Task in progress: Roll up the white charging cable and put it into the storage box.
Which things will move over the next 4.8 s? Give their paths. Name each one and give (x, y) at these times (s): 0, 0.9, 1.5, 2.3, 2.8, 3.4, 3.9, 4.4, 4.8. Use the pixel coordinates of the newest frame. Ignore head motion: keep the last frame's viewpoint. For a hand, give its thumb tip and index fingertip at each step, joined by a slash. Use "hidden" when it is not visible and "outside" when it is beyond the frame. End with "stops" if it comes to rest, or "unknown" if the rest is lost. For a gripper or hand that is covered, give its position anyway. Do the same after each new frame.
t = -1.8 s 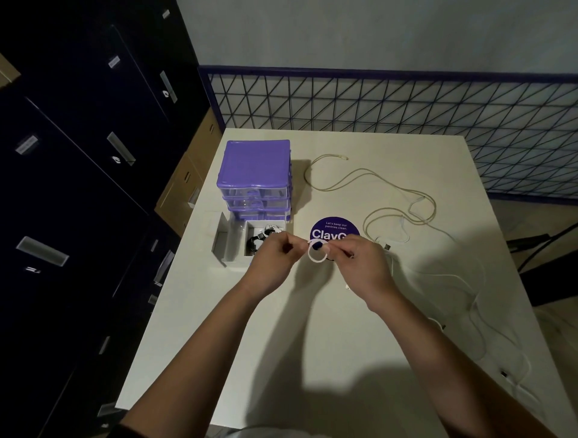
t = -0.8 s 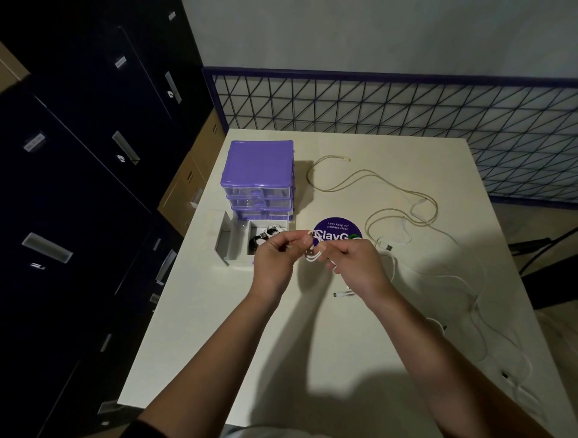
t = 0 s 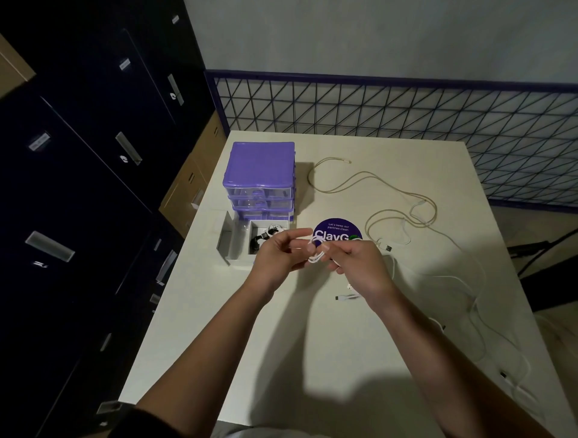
white charging cable: (315, 250) (305, 241) (311, 245) (319, 240) (309, 233) (305, 228) (311, 236) (309, 240) (307, 242)
left hand: (315, 248)/(314, 235) (297, 235)/(300, 230) (302, 238)/(307, 236) (310, 236)/(315, 235) (299, 228)/(301, 228) (301, 223)/(303, 221) (303, 231)/(307, 229) (310, 245)/(311, 227) (303, 234)/(306, 224)
right hand: (325, 243)/(319, 251) (325, 261)/(317, 255) (341, 247)/(334, 252) (327, 241)/(316, 235) (311, 274)/(304, 258) (301, 280)/(303, 269) (316, 257)/(309, 251) (325, 244)/(315, 248) (324, 247)/(310, 246)

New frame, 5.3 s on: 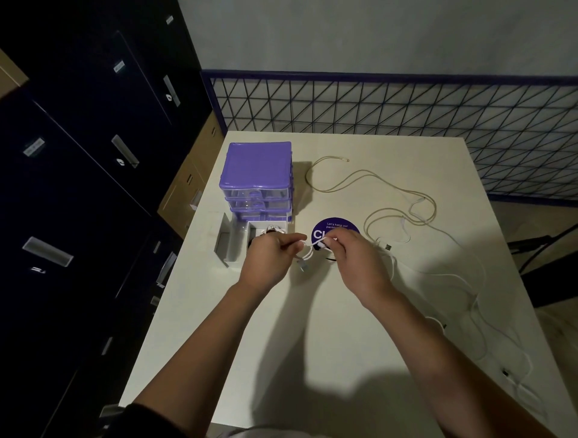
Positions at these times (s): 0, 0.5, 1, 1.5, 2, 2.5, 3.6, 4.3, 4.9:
white charging cable: (306, 250) (303, 244) (309, 245) (311, 241) (305, 237) (300, 236) (307, 241) (311, 244) (311, 244)
left hand: (301, 242)/(304, 236) (296, 240)/(298, 229) (303, 241)/(306, 232) (307, 237)/(308, 227) (300, 231)/(300, 222) (290, 228)/(290, 217) (302, 232)/(304, 231) (312, 235)/(310, 245) (306, 238)/(311, 237)
right hand: (332, 239)/(326, 239) (338, 245)/(333, 248) (333, 236)/(327, 231) (315, 246)/(311, 237) (314, 274)/(314, 252) (329, 294)/(317, 281) (317, 246)/(313, 245) (322, 242)/(315, 239) (331, 239)/(327, 236)

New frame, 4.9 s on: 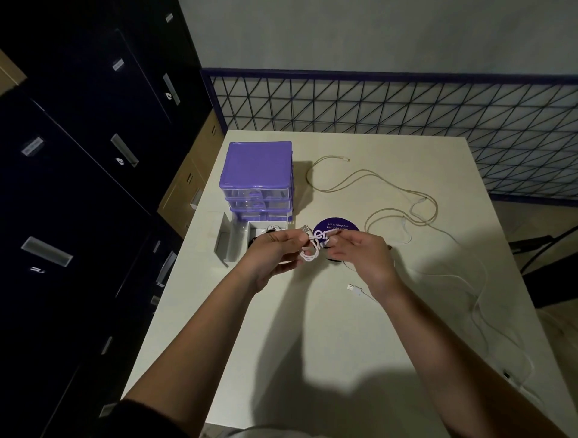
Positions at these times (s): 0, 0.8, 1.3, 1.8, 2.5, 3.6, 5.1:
left hand: (307, 239)/(312, 238) (307, 236)/(309, 236) (301, 233)/(304, 231) (295, 231)/(295, 233) (305, 235)/(313, 233) (303, 240)/(308, 230) (314, 233)/(316, 235)
right hand: (332, 240)/(327, 236) (306, 254)/(312, 257) (308, 264)/(306, 253) (321, 274)/(320, 268) (324, 270)/(314, 257) (324, 243)/(318, 234) (317, 251)/(313, 244)

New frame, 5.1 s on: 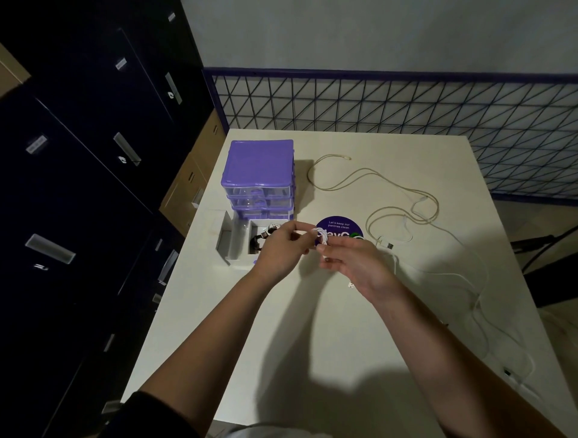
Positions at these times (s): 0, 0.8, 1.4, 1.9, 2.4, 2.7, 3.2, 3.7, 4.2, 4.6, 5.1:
white charging cable: (319, 238) (299, 249) (273, 229) (277, 228) (273, 230) (273, 230) (271, 230) (271, 230) (271, 231) (276, 232) (276, 232)
white charging cable: (396, 265) (396, 265) (396, 265) (396, 265) (396, 265) (396, 265) (396, 265) (396, 265) (396, 265) (396, 265) (378, 292)
left hand: (315, 231)/(317, 232) (293, 235)/(301, 239) (273, 236)/(269, 226) (274, 230)/(271, 225) (257, 241)/(261, 229) (263, 248)/(245, 232) (264, 248)/(245, 232) (262, 247)/(244, 231) (263, 247)/(244, 231) (275, 244)/(264, 234) (333, 283)/(327, 287)
right hand: (318, 249)/(315, 242) (305, 251)/(306, 245) (278, 235)/(285, 231) (294, 228)/(293, 233) (288, 230)/(286, 230) (268, 238)/(280, 223) (269, 239)/(284, 226) (284, 239)/(287, 233) (283, 238)/(285, 229) (339, 248)/(341, 254) (387, 268)/(387, 272)

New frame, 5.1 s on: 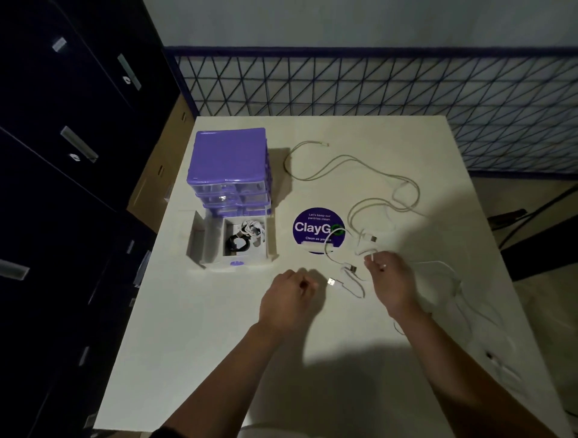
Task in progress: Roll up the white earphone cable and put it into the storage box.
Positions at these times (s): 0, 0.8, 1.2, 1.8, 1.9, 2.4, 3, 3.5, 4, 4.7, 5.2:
white charging cable: (361, 287) (335, 264) (330, 258) (327, 232) (336, 234) (332, 255) (306, 266) (312, 276) (318, 266) (310, 242) (289, 229)
left hand: (314, 281)/(309, 286) (289, 275)/(290, 271) (306, 251)/(311, 254) (279, 223)/(279, 241) (275, 218)/(277, 242) (275, 224)/(294, 234) (267, 226)/(279, 218) (290, 238)/(302, 240) (294, 228)/(308, 259) (297, 222)/(307, 245) (270, 207)/(291, 202)
right hand: (369, 261)/(370, 265) (363, 251)/(356, 262) (341, 283)/(354, 267) (362, 240)/(354, 243) (378, 224)/(369, 225) (340, 255)/(343, 264) (319, 258)/(307, 266) (299, 240)/(304, 259) (315, 218)/(317, 238) (313, 209)/(321, 230) (306, 247)/(293, 242)

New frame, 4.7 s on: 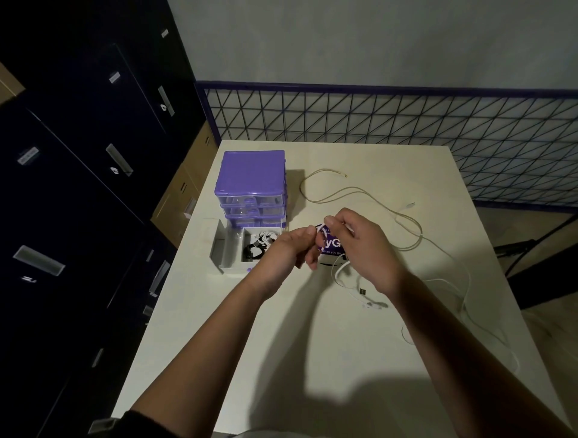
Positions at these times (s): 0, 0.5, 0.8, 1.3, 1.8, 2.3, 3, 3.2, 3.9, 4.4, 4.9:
white charging cable: (325, 242) (306, 233) (302, 245) (318, 249) (314, 250) (318, 254) (321, 257) (321, 255) (318, 251) (319, 245) (323, 241)
left hand: (314, 226)/(322, 246) (291, 213)/(308, 210) (290, 214)/(307, 226) (308, 244)/(309, 262) (316, 236)/(305, 253) (317, 234)/(312, 258) (321, 234)/(320, 245) (320, 233)/(316, 248) (314, 224)/(317, 247) (316, 219)/(318, 243) (304, 233)/(313, 237)
right hand: (328, 216)/(334, 234) (320, 252)/(308, 247) (310, 253)/(317, 270) (329, 235)/(328, 242) (324, 243)/(319, 245) (324, 243)/(326, 259) (327, 233)/(322, 250) (326, 236)/(319, 253) (323, 239)/(325, 252) (325, 230)/(321, 246) (337, 229)/(334, 246)

